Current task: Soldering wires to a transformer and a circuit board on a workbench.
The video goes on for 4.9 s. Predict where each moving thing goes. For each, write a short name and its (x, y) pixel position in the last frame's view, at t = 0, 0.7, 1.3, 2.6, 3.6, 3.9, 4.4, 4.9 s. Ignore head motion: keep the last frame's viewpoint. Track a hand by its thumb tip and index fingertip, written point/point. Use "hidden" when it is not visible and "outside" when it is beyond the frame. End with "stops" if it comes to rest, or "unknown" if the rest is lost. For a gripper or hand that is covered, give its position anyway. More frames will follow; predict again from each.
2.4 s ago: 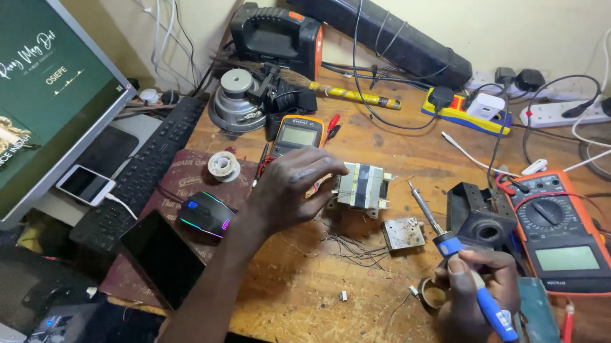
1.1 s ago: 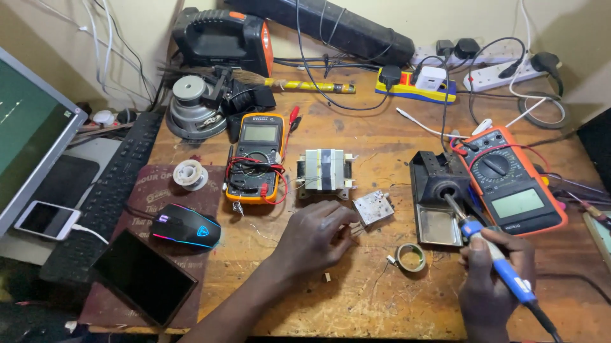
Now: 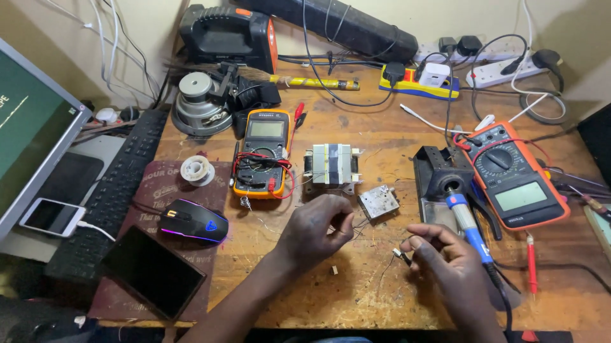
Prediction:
small square silver circuit board: (379, 202) (374, 216) hidden (375, 226) (394, 188) (373, 197) stops
thin short wire: (357, 225) (305, 153) (271, 143) (292, 151) (298, 155) (306, 161) (289, 143) (296, 148)
left hand: (351, 217)/(347, 219) (302, 156)/(299, 152) (262, 142)/(269, 146) (290, 153)/(284, 157) (293, 154)/(292, 158) (306, 161)/(306, 159) (282, 138)/(292, 132) (292, 145)/(295, 139)
right hand: (416, 241)/(407, 231) (377, 224)/(371, 204) (355, 236)/(355, 231) (380, 237)/(366, 218) (401, 213)/(395, 172) (378, 217)/(372, 183) (397, 230)/(402, 234) (391, 235)/(399, 240)

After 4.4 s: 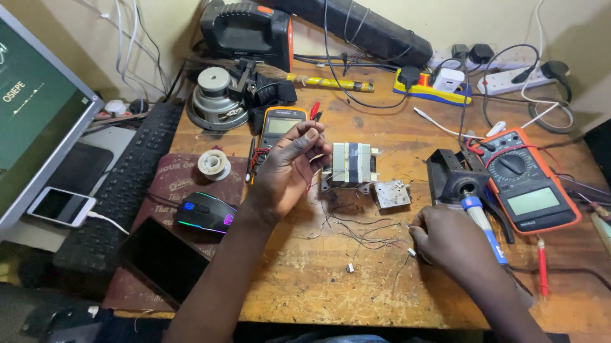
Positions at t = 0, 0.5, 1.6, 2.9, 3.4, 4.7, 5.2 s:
small dark blade: hidden (405, 227) (364, 167) (376, 175) (378, 174) (410, 162) (371, 176)
thin short wire: (318, 138) (325, 143) (346, 161) (370, 176) (369, 176) (379, 184) (367, 180)
left hand: (312, 133)/(321, 127) (322, 140)/(323, 134) (333, 161)/(332, 159) (360, 172)/(354, 179) (356, 171)/(352, 176) (374, 185)/(372, 188) (362, 177)/(357, 177)
right hand: (415, 229)/(418, 233) (410, 233)/(417, 238) (366, 176)/(368, 171) (379, 181)/(382, 184) (381, 181)/(385, 182) (413, 165)/(414, 164) (377, 180)/(379, 176)

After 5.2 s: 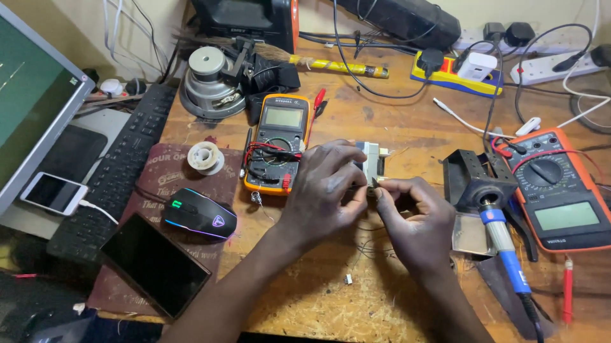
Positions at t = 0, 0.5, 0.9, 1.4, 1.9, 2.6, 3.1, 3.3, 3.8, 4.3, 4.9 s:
small dark blade: (375, 184) (375, 183) (372, 182) (371, 182) (379, 182) (374, 182) (377, 182) (405, 167) (433, 159) (439, 169) (432, 166)
thin short wire: (370, 189) (370, 187) (368, 186) (367, 186) (365, 181) (371, 187) (371, 187) (377, 212) hidden hidden hidden
thin short wire: hidden hidden hidden hidden hidden hidden hidden hidden hidden (375, 230) (388, 195)
left hand: (364, 185)/(359, 186) (362, 182)/(360, 185) (361, 184)/(358, 185) (361, 183)/(356, 185) (346, 176)/(340, 179) (364, 186)/(358, 189) (359, 185)/(356, 187) (373, 206)/(365, 210) (364, 255)/(358, 243) (355, 234)/(354, 228) (373, 204)/(373, 210)
right hand: (382, 189)/(385, 184) (379, 188)/(382, 181) (378, 190)/(376, 187) (375, 190)/(376, 187) (383, 188)/(382, 187) (379, 190)/(379, 187) (381, 189)/(381, 187) (411, 172)/(415, 164) (441, 167)/(440, 156) (449, 171)/(444, 167) (440, 175)/(436, 167)

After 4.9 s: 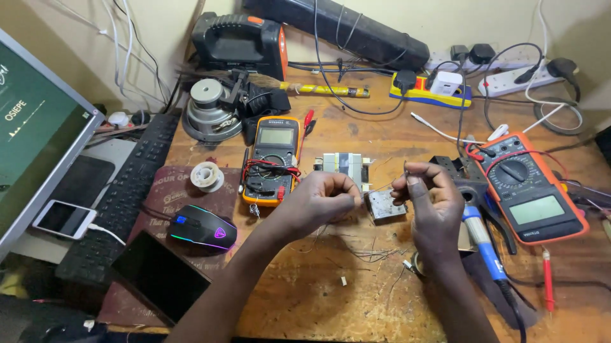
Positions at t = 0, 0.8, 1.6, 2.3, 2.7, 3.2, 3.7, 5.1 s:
small dark blade: (406, 170) (399, 178) (394, 180) (398, 182) (392, 179) (378, 187) (378, 186) (389, 170)
thin short wire: (368, 195) (380, 190) (383, 191) (388, 171) (387, 176) (372, 181) (369, 185) (366, 190)
left hand: (355, 204)/(356, 210) (365, 208)/(376, 183) (376, 190)/(377, 193) (320, 144)/(378, 163) (333, 183)/(372, 160) (367, 181)/(371, 168) (360, 182)/(360, 186) (352, 186)/(351, 186)
right hand: (413, 176)/(409, 170) (403, 193)/(396, 184) (395, 197)/(390, 189) (410, 182)/(406, 178) (402, 184)/(397, 181) (382, 188)/(376, 186) (385, 188)/(382, 176) (391, 183)/(387, 171)

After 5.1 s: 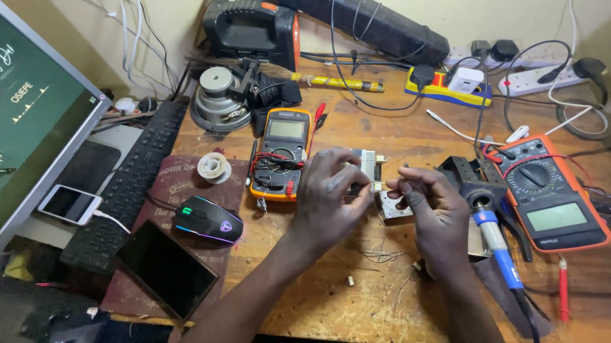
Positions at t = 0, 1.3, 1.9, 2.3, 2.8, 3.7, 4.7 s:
small dark blade: (404, 169) (369, 188) (370, 190) (368, 190) (369, 193) (367, 189) (366, 188)
thin short wire: (379, 189) (366, 192) (366, 194) (364, 195) (366, 198) (364, 196) (362, 194)
left hand: (364, 185)/(363, 185) (357, 188)/(357, 191) (358, 189)/(359, 194) (357, 188)/(358, 195) (357, 193)/(358, 197) (355, 192)/(356, 195) (355, 192)/(355, 193)
right hand: (405, 182)/(402, 170) (378, 196)/(374, 190) (377, 197)/(370, 194) (376, 199)/(372, 198) (380, 201)/(370, 197) (379, 198)/(374, 189) (377, 198)/(371, 193)

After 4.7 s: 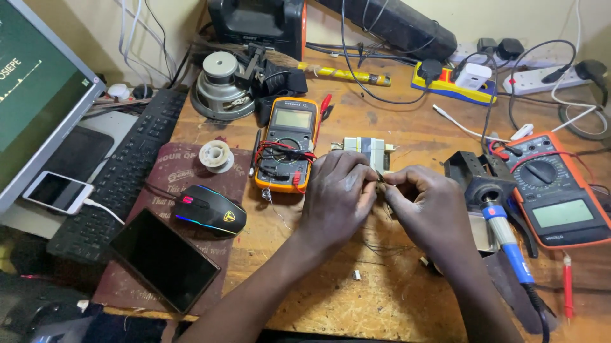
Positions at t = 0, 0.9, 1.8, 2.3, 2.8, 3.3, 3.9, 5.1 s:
small dark blade: (381, 177) (378, 179) (384, 175) (383, 176) (381, 174) (379, 174) (409, 165) hidden
thin short wire: (377, 183) (375, 182) (380, 178) (380, 179) (377, 178) (376, 179) (398, 175) (415, 189)
left hand: (370, 181)/(371, 182) (374, 181)/(371, 184) (373, 176)/(371, 178) (372, 175)/(372, 178) (374, 179)/(374, 181) (374, 175)/(373, 180) (391, 173)/(391, 171) (405, 193)/(406, 193)
right hand: (391, 188)/(386, 183) (391, 186)/(381, 182) (386, 185)/(389, 175) (385, 184)/(385, 175) (390, 184)/(382, 179) (390, 184)/(380, 178) (409, 178)/(410, 175) (478, 247)/(468, 229)

